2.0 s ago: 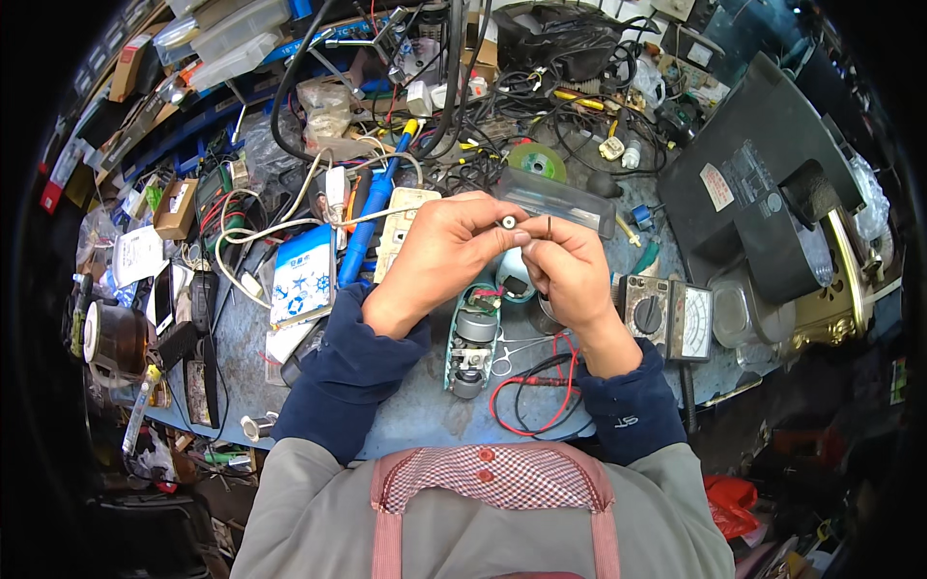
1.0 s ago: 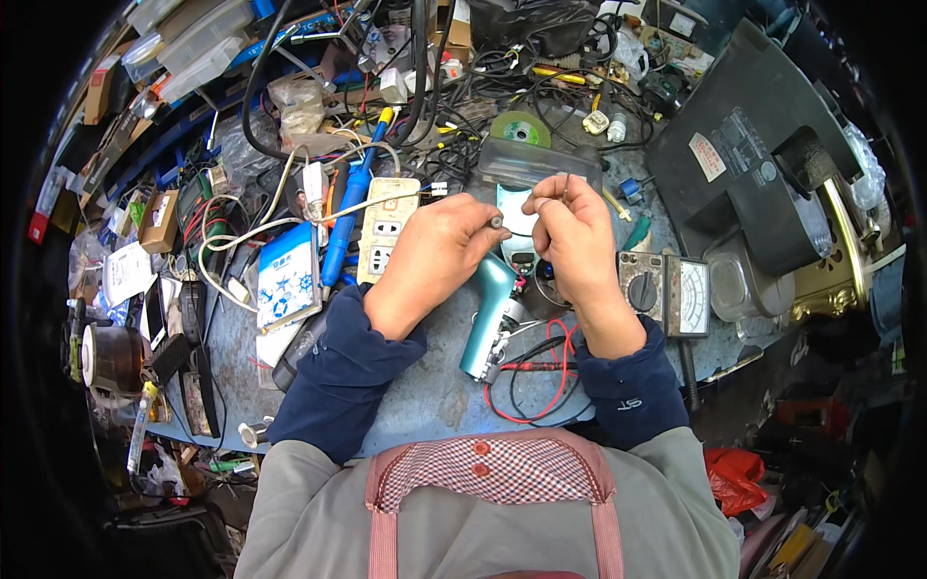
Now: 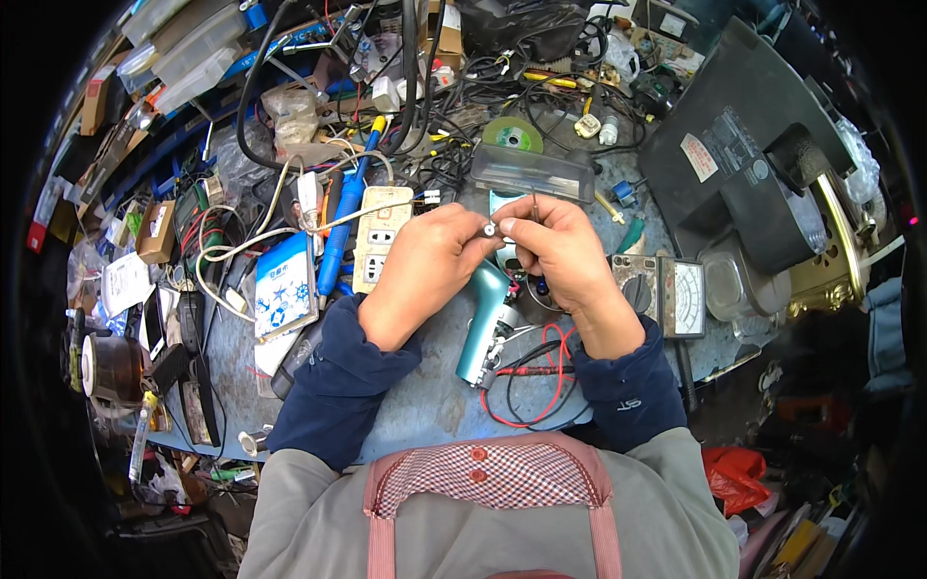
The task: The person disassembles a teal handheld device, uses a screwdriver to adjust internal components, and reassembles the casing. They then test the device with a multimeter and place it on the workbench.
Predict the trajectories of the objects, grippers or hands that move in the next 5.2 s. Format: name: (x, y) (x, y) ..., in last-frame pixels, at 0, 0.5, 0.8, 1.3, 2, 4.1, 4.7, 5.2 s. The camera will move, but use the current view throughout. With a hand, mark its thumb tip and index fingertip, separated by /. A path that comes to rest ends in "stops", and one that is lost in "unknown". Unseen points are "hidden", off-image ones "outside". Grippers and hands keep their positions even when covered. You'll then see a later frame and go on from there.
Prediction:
teal massage gun body: (485, 316) (485, 316) (485, 316) (485, 316) (485, 316) (438, 317) (442, 311) (451, 319)
thin black cable with metal barrel plug: (491, 229) (489, 231) (507, 238) (530, 235) (526, 224) hidden hidden hidden
left hand: (491, 245)/(487, 232) (488, 246)/(486, 230) (491, 238)/(487, 224) (478, 222)/(479, 206) (474, 211)/(474, 192) (431, 294)/(419, 239) (465, 329)/(445, 244) (443, 297)/(447, 247)
right hand: (498, 224)/(497, 224) (498, 226)/(494, 223) (518, 208)/(511, 195) (584, 171)/(569, 158) (598, 206)/(605, 206) (562, 202)/(559, 188) (526, 202)/(532, 166) (503, 239)/(519, 164)

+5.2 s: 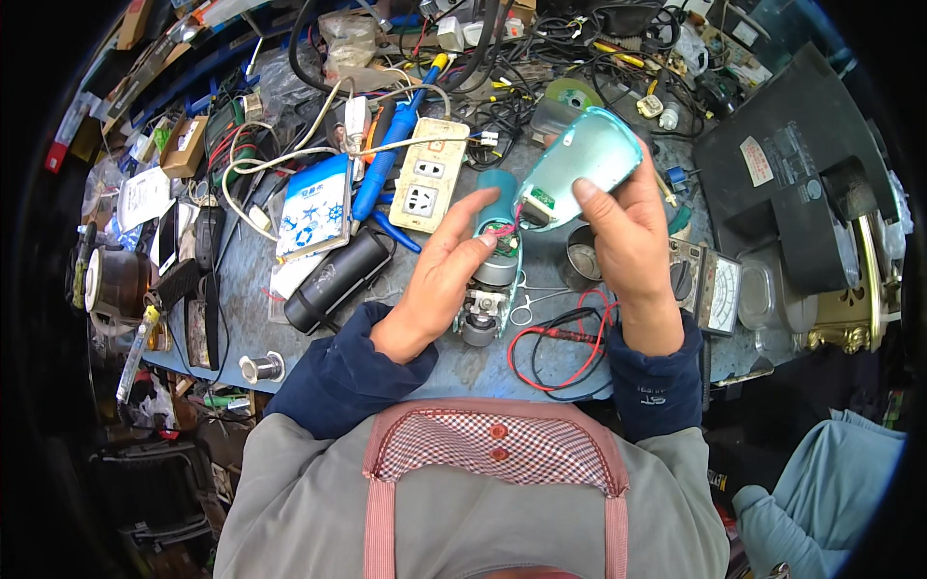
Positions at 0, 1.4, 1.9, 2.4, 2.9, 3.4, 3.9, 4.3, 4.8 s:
teal casing cover: (582, 166) (576, 177) (559, 174) (556, 169) (559, 178) (573, 184) (570, 214) (574, 246) (564, 266)
left hand: (487, 240)/(498, 192) (501, 246)/(501, 200) (500, 247)/(500, 204) (500, 248)/(504, 208) (497, 245)/(502, 215) (497, 248)/(503, 213) (491, 247)/(497, 215) (487, 249)/(500, 211) (486, 237)/(499, 201)
right hand: (564, 190)/(589, 122) (528, 243)/(544, 163) (519, 233)/(541, 167) (518, 228)/(538, 171) (517, 229)/(543, 167) (520, 232)/(541, 170) (539, 255)/(519, 189) (553, 273)/(534, 202) (556, 286)/(524, 213)

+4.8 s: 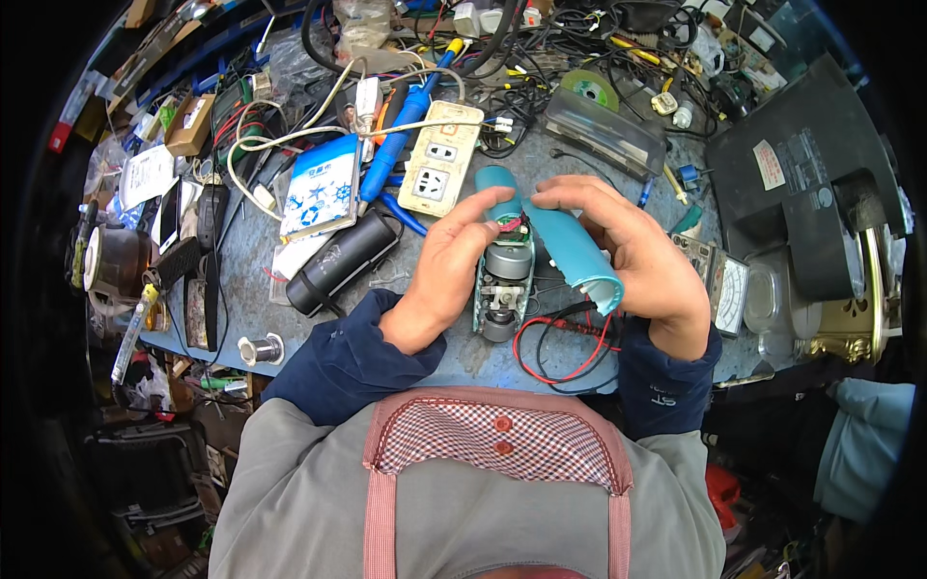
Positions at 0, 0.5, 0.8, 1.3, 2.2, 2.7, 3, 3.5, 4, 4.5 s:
teal massage gun body: (505, 261) (504, 248) (512, 238) (492, 196) (499, 201) (498, 205) (495, 209) (498, 209) (448, 190) (452, 178)
teal casing cover: (575, 256) (524, 270) (541, 272) (539, 240) (539, 240) (541, 243) (542, 249) (534, 258) (474, 228) (468, 232)
left hand: (496, 224)/(510, 188) (494, 225)/(509, 185) (500, 245)/(515, 185) (509, 235)/(501, 174) (502, 232)/(472, 165) (510, 232)/(512, 186) (503, 240)/(510, 189) (500, 228)/(519, 200) (443, 208)/(473, 152) (473, 213)/(478, 170)
right hand: (566, 276)/(537, 200) (525, 296)/(530, 229) (534, 298)/(542, 196) (526, 275)/(551, 193) (515, 261)/(549, 188) (522, 266)/(543, 185) (525, 277)/(538, 193) (506, 264)/(535, 190) (485, 289)/(476, 243) (473, 277)/(524, 226)

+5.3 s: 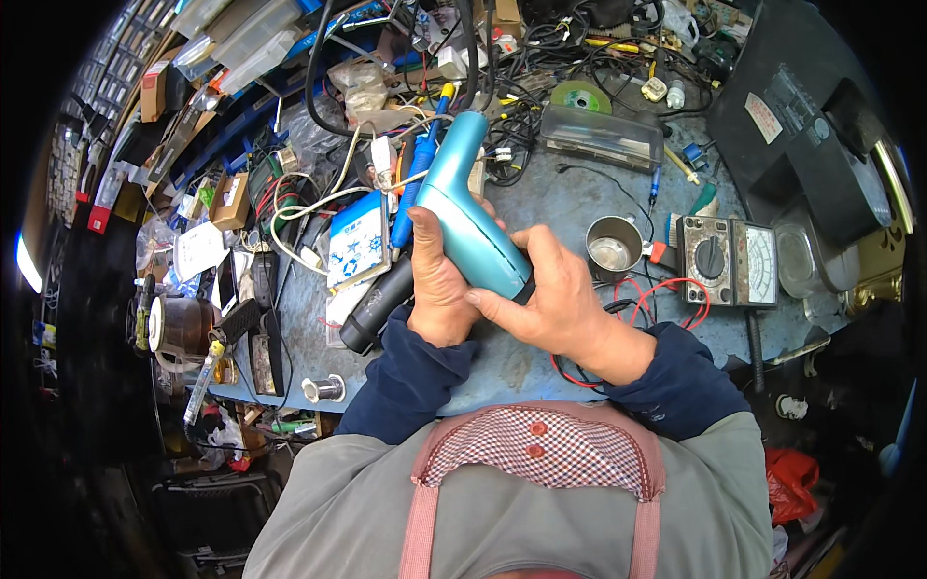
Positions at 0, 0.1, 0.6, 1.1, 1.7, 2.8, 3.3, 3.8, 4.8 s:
teal massage gun body: (455, 210) (454, 211) (454, 211) (464, 221) (465, 227) (504, 251) (493, 244) (496, 228) (527, 269)
left hand: (404, 215)/(475, 201) (409, 211)/(475, 204) (382, 207)/(472, 189) (394, 188)/(481, 188) (402, 187)/(479, 191) (494, 217)/(527, 221) (483, 212)/(522, 217) (526, 269)/(507, 196) (553, 313)/(548, 266)
right hand: (479, 296)/(513, 249) (476, 295)/(513, 253) (493, 292)/(520, 252) (475, 297)/(510, 251) (482, 316)/(510, 252) (488, 317)/(491, 242) (488, 312)/(483, 227) (489, 276)/(499, 204) (760, 151)/(764, 145)

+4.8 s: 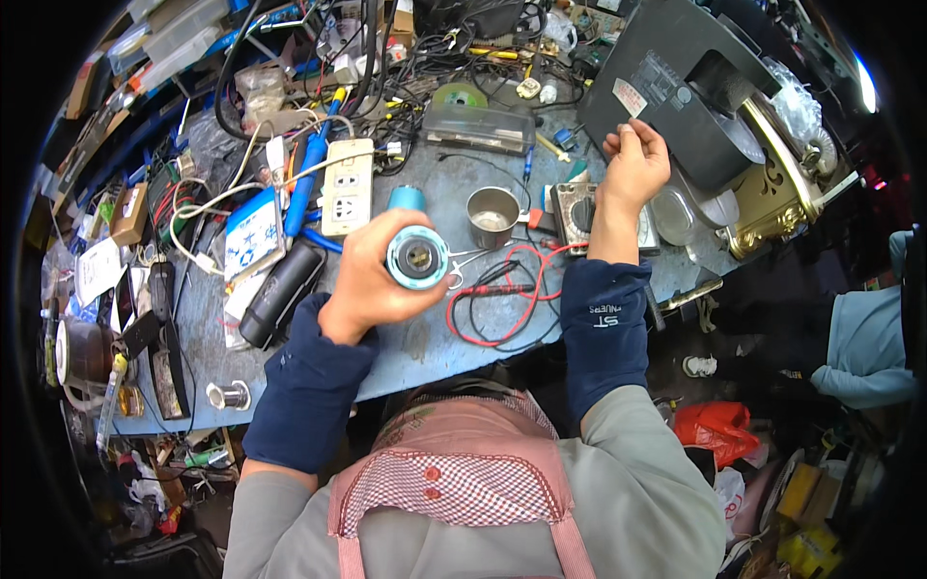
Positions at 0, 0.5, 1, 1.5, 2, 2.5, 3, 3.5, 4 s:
teal massage gun body: (414, 239) (378, 227) (404, 242) (424, 256) (417, 243) (422, 248) (427, 252) (405, 229) (403, 224)
chrome retaining ring: hidden hidden hidden hidden hidden hidden (460, 209) (472, 176) (418, 239)
left hand: (444, 279)/(433, 232) (416, 254)/(386, 208) (432, 278)/(435, 238) (457, 292)/(455, 259) (449, 284)/(443, 247) (448, 292)/(452, 250) (449, 299)/(459, 260) (440, 268)/(428, 226) (442, 263)/(427, 215)
right hand: (625, 124)/(628, 120) outside outside (505, 202)/(501, 190) (504, 215)/(500, 198) (483, 213)/(485, 202) (475, 204)/(480, 193) (482, 165)/(482, 144) (455, 247)/(439, 235)

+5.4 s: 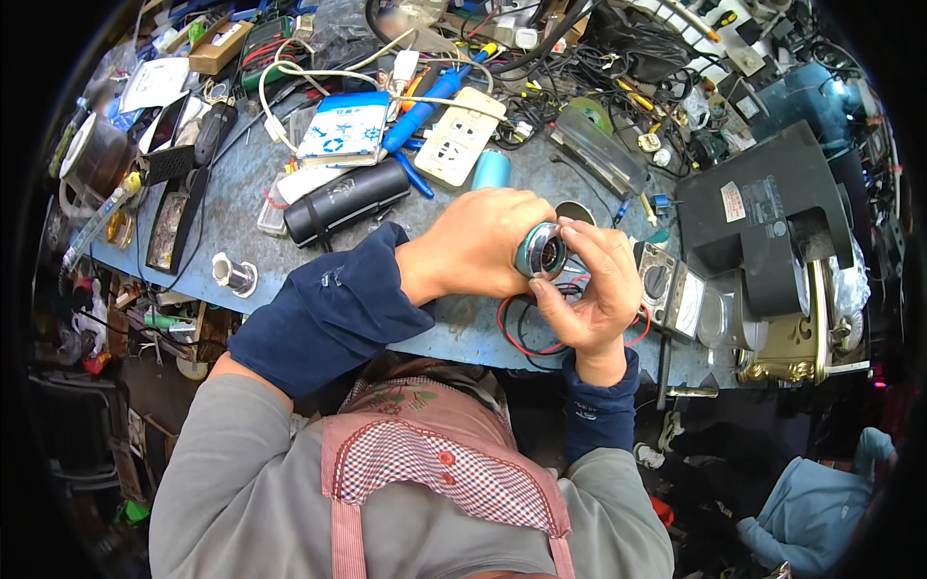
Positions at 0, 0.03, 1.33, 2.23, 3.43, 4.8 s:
teal massage gun body: (514, 220) (514, 221) (513, 212) (485, 251) (433, 275) (440, 273)
chrome retaining ring: (545, 252) (545, 253) (533, 243) (466, 288) (377, 277) (392, 285)
left hand: (541, 277)/(548, 232) (540, 278)/(548, 233) (523, 261)/(563, 198) (458, 244)/(490, 218) (395, 309)/(369, 239) (415, 320)/(385, 251)
right hand: (539, 275)/(567, 227) (538, 276)/(565, 230) (512, 267)/(543, 209) (444, 319)/(488, 232) (386, 316)/(425, 246) (397, 314)/(429, 248)

